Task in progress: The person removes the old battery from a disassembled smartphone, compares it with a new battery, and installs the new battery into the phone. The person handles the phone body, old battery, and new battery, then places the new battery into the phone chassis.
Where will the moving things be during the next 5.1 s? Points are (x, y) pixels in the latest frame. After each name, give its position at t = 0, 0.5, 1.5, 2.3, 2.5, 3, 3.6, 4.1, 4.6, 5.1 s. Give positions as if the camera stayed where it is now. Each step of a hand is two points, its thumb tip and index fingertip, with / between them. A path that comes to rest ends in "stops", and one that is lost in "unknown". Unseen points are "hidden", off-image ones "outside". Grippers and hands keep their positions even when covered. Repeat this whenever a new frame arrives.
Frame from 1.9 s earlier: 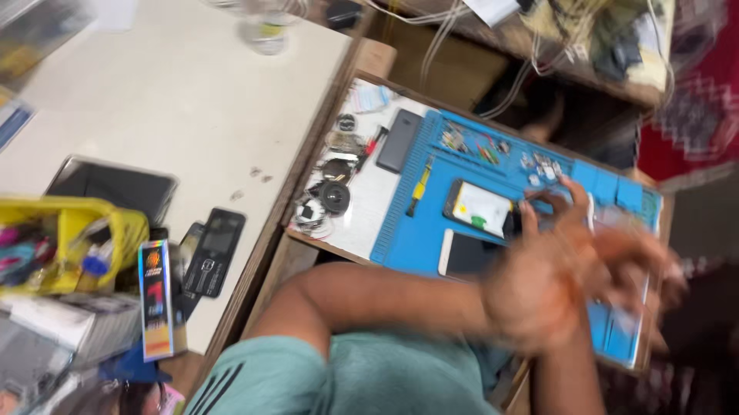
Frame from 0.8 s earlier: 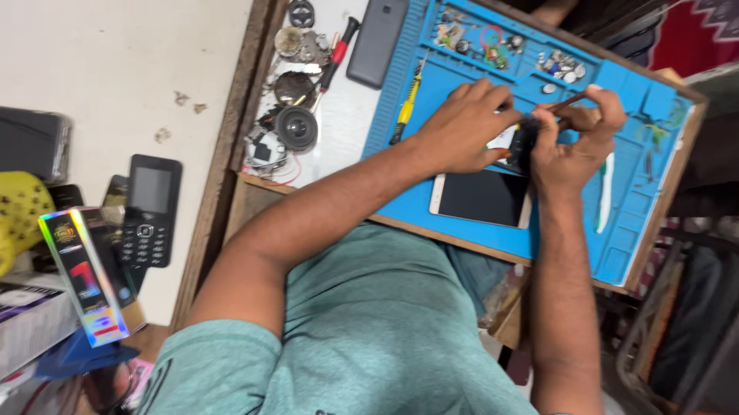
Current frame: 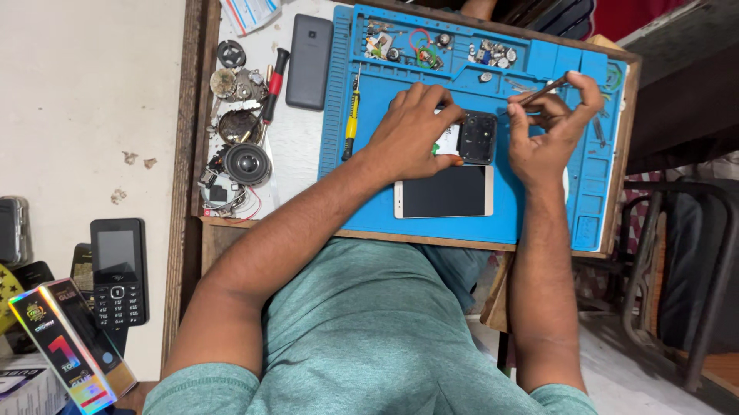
rose-gold smartphone: (443, 193) (443, 193) (443, 193) (443, 193) (443, 193) (452, 195) (439, 163) (311, 67) (384, 115) (370, 115)
slim brown metal screwdriver: (538, 93) (524, 99) (515, 91) (512, 87) (514, 84) (513, 85) (513, 88) (511, 90) (513, 86) (501, 88)
yellow and black screwdriver: (352, 119) (352, 119) (352, 119) (352, 119) (352, 119) (352, 119) (352, 119) (352, 119) (339, 115) (328, 112)
left hand: (455, 166)/(458, 122) (451, 167)/(434, 145) (448, 159)/(430, 136) (450, 158)/(429, 137) (445, 157)/(430, 137) (450, 225)/(461, 166) (430, 194)/(428, 129) (296, 54)/(332, 33) (384, 105)/(380, 63) (382, 123)/(345, 51)
right hand: (516, 103)/(566, 81) (503, 104)/(549, 78) (491, 100)/(540, 69) (495, 98)/(535, 66) (491, 101)/(537, 66) (492, 100)/(538, 61) (494, 103)/(539, 70) (492, 104)/(537, 71) (494, 102)/(539, 66) (489, 105)/(525, 66)

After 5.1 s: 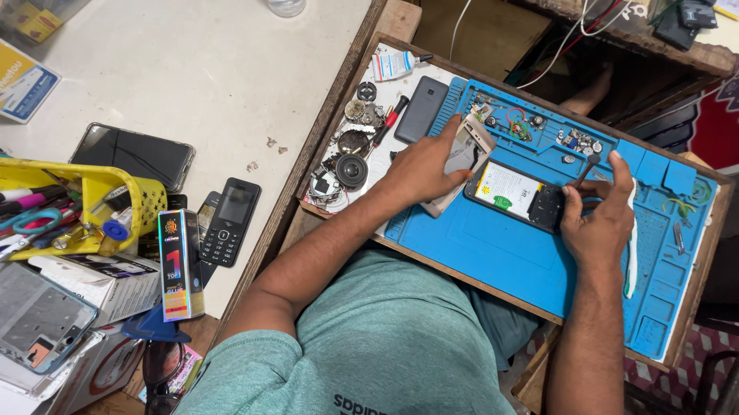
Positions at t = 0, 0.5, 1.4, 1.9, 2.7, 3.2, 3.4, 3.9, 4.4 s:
opened black smartphone with white battery: (515, 196) (515, 196) (515, 196) (515, 196) (515, 196) (527, 208) (529, 207) (517, 208) (522, 204)
rose-gold smartphone: (460, 165) (464, 187) (469, 211) (466, 202) (456, 181) (463, 168) stops
slim brown metal screwdriver: (584, 174) (565, 182) (577, 176) (572, 176) (578, 171) (568, 201) stops
left hand: (466, 176)/(452, 112) (467, 171)/(458, 162) (475, 185)/(484, 154) (468, 168)/(471, 143) (451, 144)/(453, 127) (513, 222)/(525, 196) (530, 229)/(545, 207) (515, 235)/(519, 220) (521, 236)/(527, 221)
right hand: (569, 188)/(612, 159) (564, 191)/(569, 182) (574, 195)/(577, 186) (568, 194)/(574, 183) (582, 190)/(588, 184) (618, 191)/(644, 164) (722, 104)/outside (656, 43)/outside (656, 56)/(692, 13)

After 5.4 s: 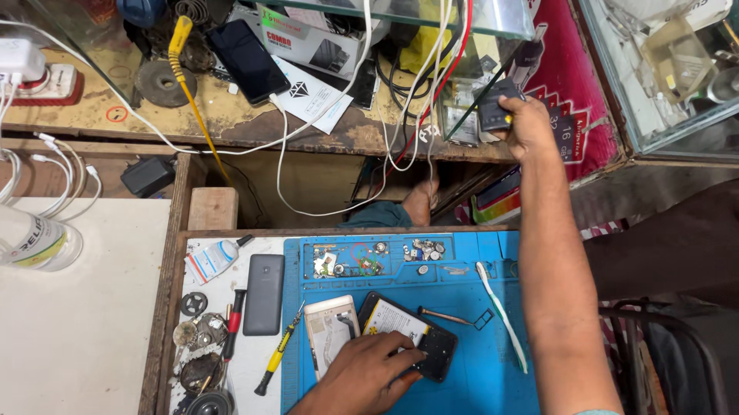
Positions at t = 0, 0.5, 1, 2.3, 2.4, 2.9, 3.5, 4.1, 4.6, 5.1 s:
opened black smartphone with white battery: (406, 335) (407, 334) (407, 332) (417, 359) (417, 357) (417, 351) (417, 355) (412, 372) stops
black battery with round yellow sticker: (499, 106) (475, 115) (468, 122) (456, 273) (453, 275) (453, 277) (461, 274) (401, 305) (405, 306) (407, 314)
black battery stacked on a white one: (494, 119) hidden hidden (438, 288) (434, 288) (436, 287) stops
left hand: (416, 383)/(418, 360) (419, 383)/(422, 361) (419, 380)/(424, 359) (411, 342)/(415, 306) (408, 332)/(410, 303) (404, 333)/(405, 313) (403, 334)/(405, 313) (388, 308)/(385, 301) (392, 313)/(388, 300) (406, 353)/(393, 276)
right hand: (496, 93)/(495, 89) (459, 109)/(472, 98) (461, 95)/(473, 96) (446, 277)/(453, 268) (444, 277)/(449, 267) (440, 282)/(451, 257) (468, 270)/(467, 261) (418, 313)/(410, 283) (417, 316)/(416, 290) (412, 331)/(425, 328)

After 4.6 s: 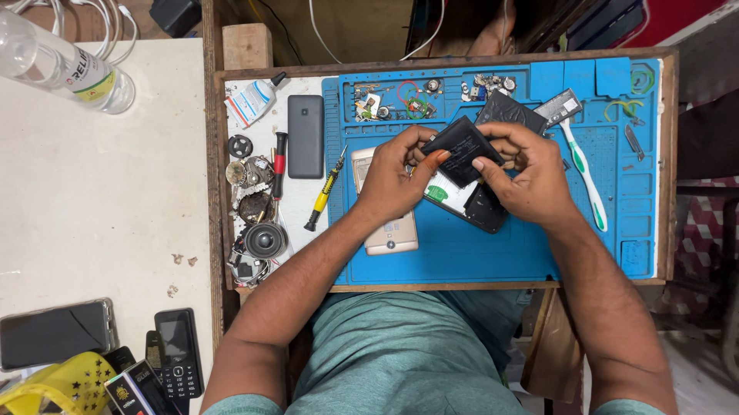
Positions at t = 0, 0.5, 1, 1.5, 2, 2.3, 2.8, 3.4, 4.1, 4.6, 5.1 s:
black battery with round yellow sticker: (462, 151) (463, 152) (460, 154) (455, 152) (459, 161) (457, 162) (454, 162) (461, 143) (468, 170) stops
left hand: (446, 157)/(443, 144) (459, 193)/(449, 111) (451, 173)/(449, 117) (448, 166)/(443, 121) (451, 164)/(444, 156) (450, 165)/(443, 158) (449, 164)/(443, 155) (449, 158)/(445, 120) (465, 171)/(460, 146) (464, 171)/(458, 148) (461, 169)/(454, 146)
right hand: (476, 162)/(477, 132) (468, 173)/(483, 164) (457, 183)/(477, 126) (458, 187)/(476, 126) (471, 166)/(477, 148) (468, 170)/(475, 151) (466, 167)/(474, 152) (481, 148)/(480, 134) (479, 165)/(480, 143) (489, 160)/(493, 147) (494, 152)/(502, 126)

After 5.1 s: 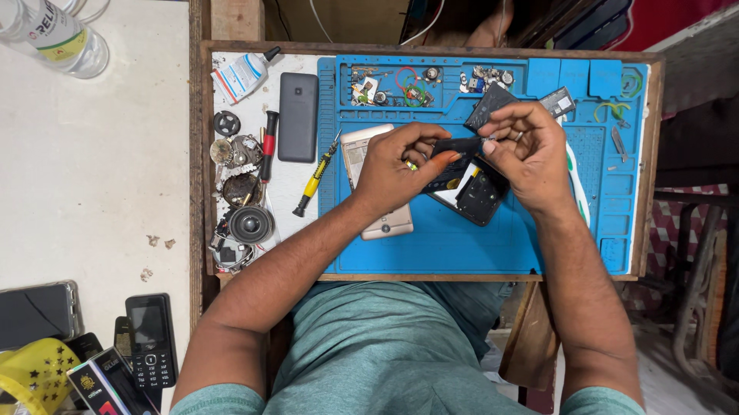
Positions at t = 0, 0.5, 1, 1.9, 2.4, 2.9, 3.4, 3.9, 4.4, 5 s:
black battery with round yellow sticker: (455, 160) (459, 163) (450, 155) (445, 151) (453, 154) (446, 145) (468, 114) (445, 112) (439, 119) (401, 120)
left hand: (453, 160)/(447, 136) (455, 167)/(449, 143) (450, 155)/(444, 131) (447, 144)/(440, 127) (452, 150)/(446, 133) (440, 132)/(431, 122) (449, 135)/(438, 87) (432, 121)/(448, 109) (431, 124)/(439, 106) (382, 103)/(425, 94)
right hand: (486, 145)/(496, 120) (487, 147)/(492, 137) (486, 140)/(493, 129) (480, 134)/(484, 126) (487, 131)/(487, 127) (479, 136)/(479, 124) (479, 131)/(488, 121) (456, 155)/(476, 144) (465, 144)/(473, 132) (478, 147)/(483, 135)

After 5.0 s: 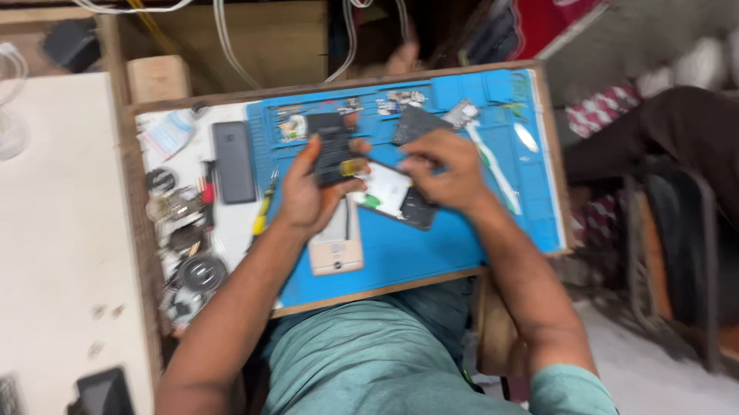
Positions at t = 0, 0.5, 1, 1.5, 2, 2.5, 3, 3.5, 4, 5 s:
black battery with round yellow sticker: (334, 149) (347, 142) (350, 143) (350, 142) (353, 141) (356, 144) (356, 144) (353, 143) (356, 145) (354, 131)
left hand: (312, 136)/(351, 123) (342, 134)/(363, 125) (349, 134)/(364, 125) (367, 150)/(365, 128) (370, 150)/(366, 128) (353, 140)/(372, 129) (354, 142)/(370, 130) (353, 140)/(367, 127) (367, 148)/(369, 128) (356, 132)/(368, 112)
right hand: (407, 161)/(408, 150) (527, 148)/(539, 140) (535, 153)/(538, 146) (540, 156)/(542, 147) (541, 155)/(543, 148) (543, 151)/(543, 146) (542, 149)/(541, 145) (541, 148)/(539, 142) (538, 145)/(538, 139) (545, 151)/(546, 140)

